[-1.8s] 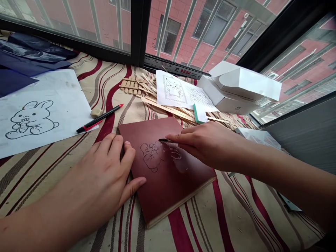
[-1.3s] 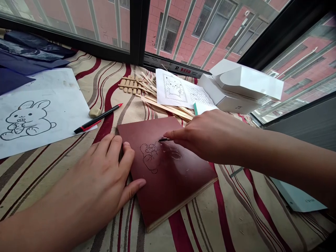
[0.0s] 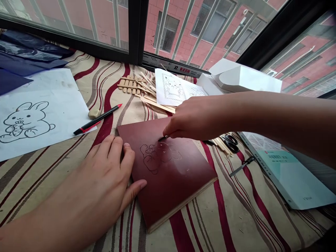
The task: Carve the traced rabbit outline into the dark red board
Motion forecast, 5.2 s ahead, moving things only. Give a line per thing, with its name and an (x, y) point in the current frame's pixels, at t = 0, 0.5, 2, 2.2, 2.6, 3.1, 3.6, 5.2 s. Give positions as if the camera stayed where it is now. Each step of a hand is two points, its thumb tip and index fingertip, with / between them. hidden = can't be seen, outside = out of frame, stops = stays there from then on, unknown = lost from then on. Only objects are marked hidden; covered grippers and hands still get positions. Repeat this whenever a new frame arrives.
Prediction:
wooden-handled carving knife: (171, 132) (175, 133) (166, 132) (164, 132) (172, 134) (182, 137) (181, 143) hidden
left hand: (139, 173)/(130, 151) (139, 173)/(128, 149) (140, 173)/(129, 154) (141, 175)/(129, 152) (141, 175)/(129, 149) (139, 174)/(128, 150) (140, 174)/(129, 149) (142, 172)/(127, 161)
right hand: (172, 134)/(168, 141) (171, 136)/(166, 139) (176, 123)/(179, 131) (179, 123)/(177, 137) (171, 136)/(172, 142) (180, 140)/(181, 145) (176, 145)/(166, 149) unknown

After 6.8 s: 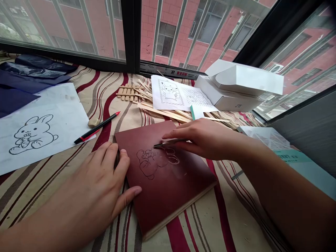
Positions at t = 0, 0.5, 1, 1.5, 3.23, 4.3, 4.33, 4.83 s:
wooden-handled carving knife: (175, 142) (175, 141) (176, 142) (175, 142) (182, 124) (168, 144) (168, 145) (172, 121)
right hand: (173, 141)/(162, 140) (185, 140)/(166, 142) (184, 139)/(170, 142) (184, 141)/(170, 143) (181, 125)/(168, 127) (176, 149)/(169, 151) (176, 150)/(170, 152) (169, 123)/(154, 118)

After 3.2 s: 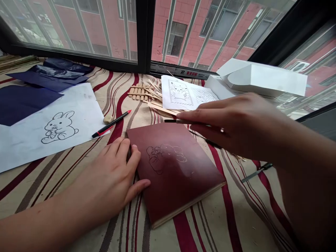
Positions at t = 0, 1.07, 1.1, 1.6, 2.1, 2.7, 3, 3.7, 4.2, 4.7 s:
dark red wooden board: (172, 168) (172, 168) (172, 168) (172, 168) (176, 170) (160, 168) (166, 173) (168, 176) (168, 181) (168, 181)
wooden-handled carving knife: (192, 123) (176, 143) (176, 143) (181, 120) (179, 118) (177, 122) (178, 122) (185, 131) (203, 132) (174, 122)
left hand: (146, 175)/(135, 152) (148, 176)/(136, 154) (147, 176)/(135, 154) (148, 179)/(134, 153) (151, 215)/(149, 152) (123, 173)/(134, 135) (144, 178)/(143, 132) (145, 182)/(147, 138) (146, 182)/(147, 142) (147, 186)/(148, 144)
right hand: (190, 124)/(177, 126) (184, 147)/(177, 150) (184, 148)/(178, 150) (178, 122)/(164, 116) (174, 118)/(167, 115) (177, 122)/(168, 121) (180, 122)/(170, 118) (190, 139)/(185, 139) (196, 101)/(194, 130) (176, 90)/(176, 109)

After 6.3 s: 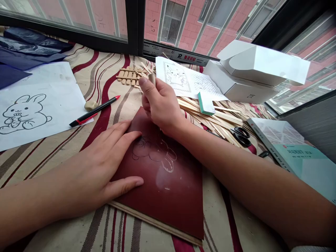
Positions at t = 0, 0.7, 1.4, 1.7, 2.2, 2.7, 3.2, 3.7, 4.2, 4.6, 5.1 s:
wooden-handled carving knife: hidden (165, 111) (160, 107) (156, 107) (160, 109) (162, 110) (156, 108) (158, 111) (156, 107) (145, 107) (163, 108)

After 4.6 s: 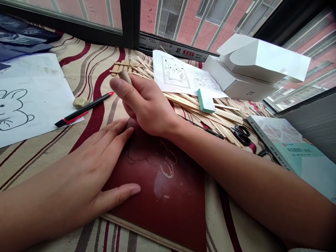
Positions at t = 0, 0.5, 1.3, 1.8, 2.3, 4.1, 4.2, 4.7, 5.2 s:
wooden-handled carving knife: (141, 105) (161, 105) (153, 103) (156, 103) (145, 103) (166, 109) (167, 111) (173, 101) (165, 102)
left hand: (133, 183)/(136, 127) (128, 183)/(133, 130) (130, 187)/(133, 130) (127, 187)/(132, 132) (132, 185)/(135, 129) (134, 188)/(132, 131) (137, 189)/(132, 131) (135, 188)/(132, 131) (131, 186)/(133, 130)
right hand: (107, 75)/(130, 100) (145, 44)/(155, 91) (124, 40)/(144, 93) (131, 44)/(147, 89) (108, 63)/(133, 98) (158, 71)/(163, 92) (160, 75)/(165, 91) (166, 38)/(173, 89) (155, 26)/(163, 95)

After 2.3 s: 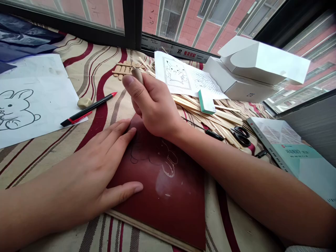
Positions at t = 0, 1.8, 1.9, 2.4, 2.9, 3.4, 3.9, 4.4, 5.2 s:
wooden-handled carving knife: (149, 104) (168, 110) (169, 112) (175, 103) (168, 104) (170, 106) (171, 104) (169, 104) (156, 108)
right hand: (114, 66)/(137, 99) (160, 73)/(165, 93) (163, 77)/(167, 92) (170, 44)/(175, 91) (161, 34)/(166, 97) (170, 40)/(168, 95) (175, 33)/(170, 95) (167, 44)/(166, 97) unknown

